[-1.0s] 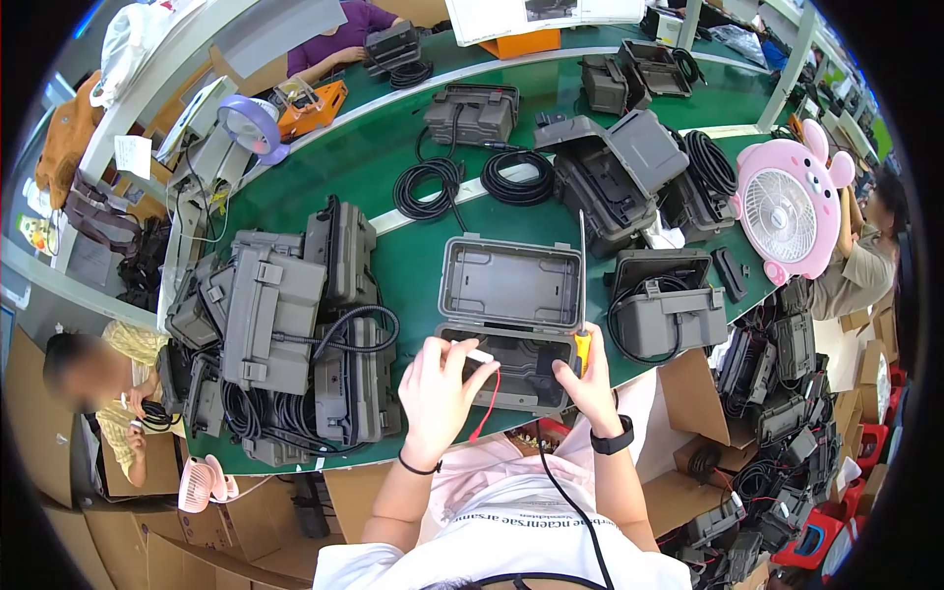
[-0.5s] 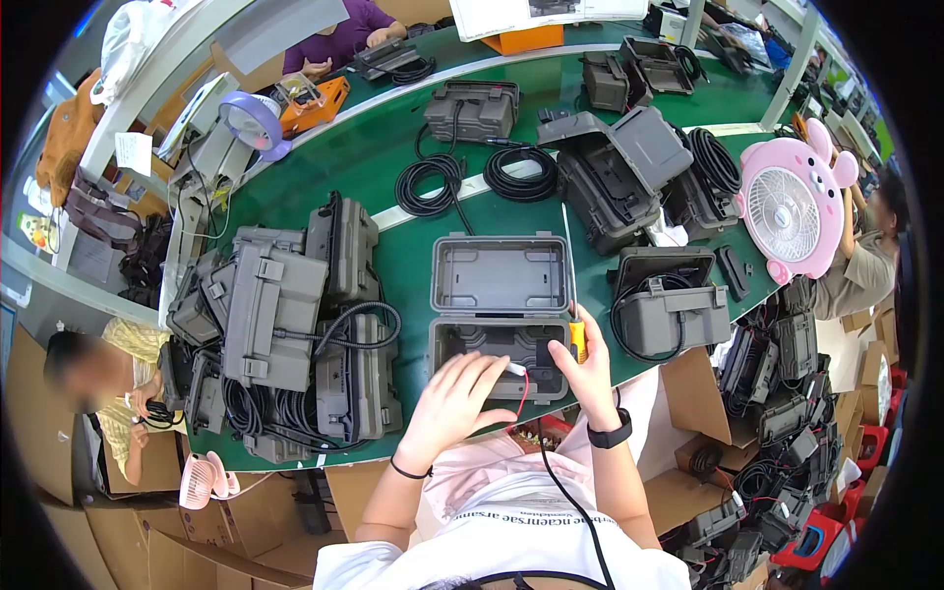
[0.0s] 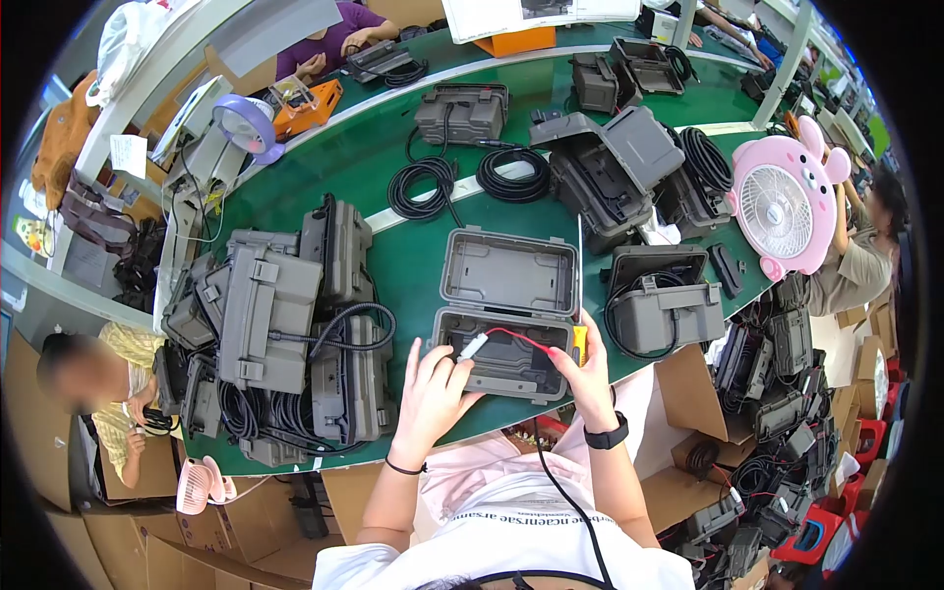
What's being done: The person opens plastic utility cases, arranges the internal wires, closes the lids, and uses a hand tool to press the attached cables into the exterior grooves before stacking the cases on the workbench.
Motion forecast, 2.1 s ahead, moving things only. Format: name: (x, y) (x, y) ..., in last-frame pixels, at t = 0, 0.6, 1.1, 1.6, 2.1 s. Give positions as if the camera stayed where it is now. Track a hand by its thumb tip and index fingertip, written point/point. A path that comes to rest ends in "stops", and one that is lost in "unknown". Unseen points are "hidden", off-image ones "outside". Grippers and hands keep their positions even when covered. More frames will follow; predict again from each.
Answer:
yellow-handled screwdriver: (580, 305) (595, 302) (602, 300) (612, 306) (610, 297)
left hand: (478, 394)/(469, 365) (480, 393)/(473, 372) (496, 392)/(468, 366) (492, 391)/(470, 370) (496, 383)/(467, 355)
right hand: (550, 352)/(569, 306) (553, 350)/(579, 302) (563, 348)/(581, 314) (564, 350)/(593, 306) (561, 340)/(589, 302)

